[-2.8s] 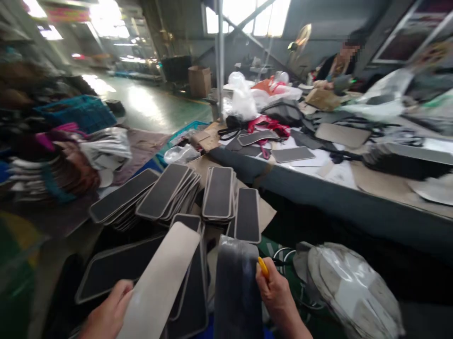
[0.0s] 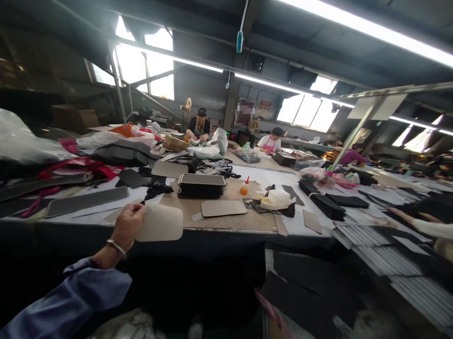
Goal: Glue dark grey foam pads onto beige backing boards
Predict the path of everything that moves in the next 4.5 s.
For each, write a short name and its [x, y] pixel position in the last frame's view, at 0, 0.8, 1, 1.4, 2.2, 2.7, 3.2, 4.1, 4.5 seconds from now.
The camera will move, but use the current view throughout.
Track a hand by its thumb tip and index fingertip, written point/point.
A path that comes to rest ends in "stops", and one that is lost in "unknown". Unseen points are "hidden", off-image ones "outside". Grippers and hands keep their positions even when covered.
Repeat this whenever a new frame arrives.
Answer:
yellow-handled glue brush: hidden hidden hidden [220, 209] [226, 206] [201, 209] [196, 218] stops
dark grey foam pad: hidden hidden hidden [207, 213] [199, 229] [176, 221] [172, 228] [169, 225] [173, 226]

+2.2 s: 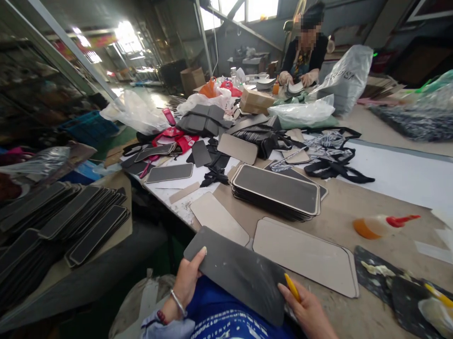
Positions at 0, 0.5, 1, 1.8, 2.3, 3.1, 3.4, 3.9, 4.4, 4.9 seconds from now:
yellow-handled glue brush: [294, 289] [249, 243] [241, 247] [241, 249] [242, 246] [243, 248] [243, 248] [242, 250] stops
dark grey foam pad: [237, 274] [217, 221] [215, 221] [212, 218] [217, 220] [217, 220] [216, 219] [217, 219] [214, 217] [212, 216]
left hand: [207, 249]/[205, 245] [194, 198]/[190, 204] [197, 199]/[193, 203] [192, 193]/[189, 199] [200, 198]/[196, 202] [200, 198]/[196, 202] [200, 199]/[197, 202] [198, 198]/[197, 201] [195, 195]/[193, 201] [193, 192]/[192, 197]
right hand: [280, 286]/[280, 293] [243, 237]/[241, 245] [238, 243]/[240, 250] [238, 246]/[239, 252] [238, 241]/[239, 251] [240, 246]/[240, 251] [241, 247]/[240, 251] [239, 244]/[239, 252] stops

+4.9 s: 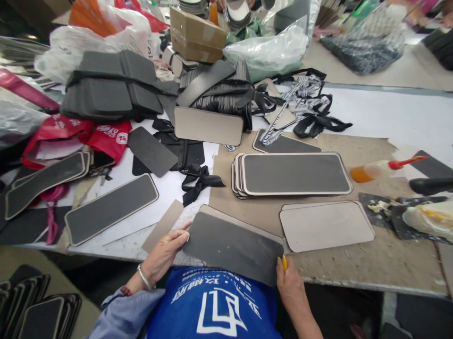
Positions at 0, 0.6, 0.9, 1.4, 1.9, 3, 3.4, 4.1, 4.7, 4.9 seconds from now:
yellow-handled glue brush: [285, 264] [282, 256] [281, 253] [280, 252] [280, 253] [279, 250] [277, 251] [277, 252] [275, 251] [290, 251]
beige backing board: [239, 232] [239, 232] [239, 232] [239, 232] [239, 232] [239, 232] [239, 232] [236, 243] [241, 244] [243, 246]
left hand: [189, 235]/[190, 241] [197, 226]/[196, 232] [197, 226]/[195, 232] [195, 225]/[195, 231] [197, 225]/[195, 231] [196, 226]/[193, 232] [191, 226]/[192, 226] [267, 271]/[266, 243] [239, 242]/[237, 222] [240, 244]/[239, 223]
right hand: [278, 260]/[277, 265] [278, 253]/[278, 257] [278, 253]/[279, 257] [275, 253]/[279, 257] [276, 252]/[279, 256] [277, 252]/[280, 255] [277, 255]/[278, 256] [276, 255]/[277, 253] [276, 254]/[276, 254] [286, 253]/[288, 257]

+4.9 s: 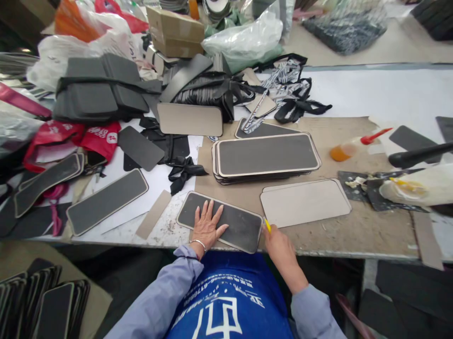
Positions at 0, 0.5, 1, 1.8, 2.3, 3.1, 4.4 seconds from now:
yellow-handled glue brush: [269, 227] [236, 244] [262, 265] [220, 238] [269, 271] [267, 254] [255, 239]
dark grey foam pad: [220, 222] [218, 221] [217, 222] [219, 221] [219, 221] [220, 223] [211, 222]
beige backing board: [220, 222] [218, 221] [216, 222] [219, 221] [218, 221] [219, 223] [210, 222]
left hand: [224, 225]/[222, 206] [219, 222]/[224, 209] [219, 224]/[223, 210] [200, 220]/[204, 205] [200, 219]/[203, 204] [190, 213]/[195, 200] [213, 203]/[204, 202]
right hand: [264, 228]/[268, 233] [229, 222]/[225, 229] [267, 238]/[259, 242] [215, 227]/[214, 213] [266, 253]/[264, 235] [259, 243]/[258, 251] [248, 236]/[251, 241]

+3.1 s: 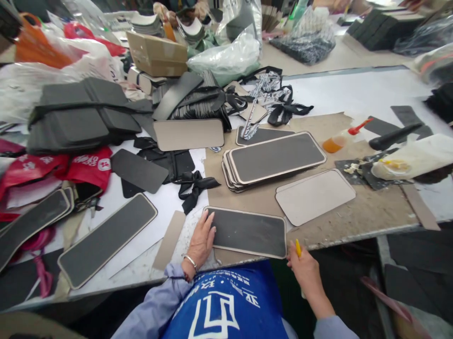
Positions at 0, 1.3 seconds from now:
yellow-handled glue brush: [299, 252] [282, 241]
dark grey foam pad: [245, 233] [234, 234]
beige backing board: [245, 233] [234, 234]
left hand: [212, 229]/[213, 214] [233, 213]/[222, 215]
right hand: [289, 243]/[289, 253] [275, 239]/[278, 244]

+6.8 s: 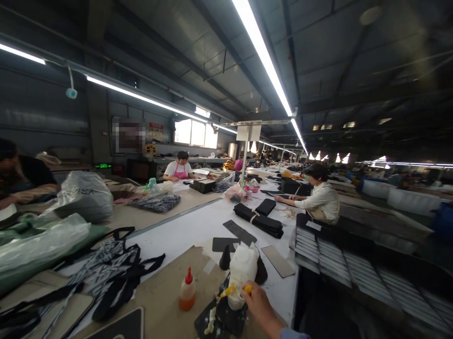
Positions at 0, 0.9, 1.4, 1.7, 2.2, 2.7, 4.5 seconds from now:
yellow-handled glue brush: [239, 290] [250, 297] outside outside outside outside outside
right hand: [245, 290]/[241, 291] [245, 298]/[246, 298] outside outside outside outside outside

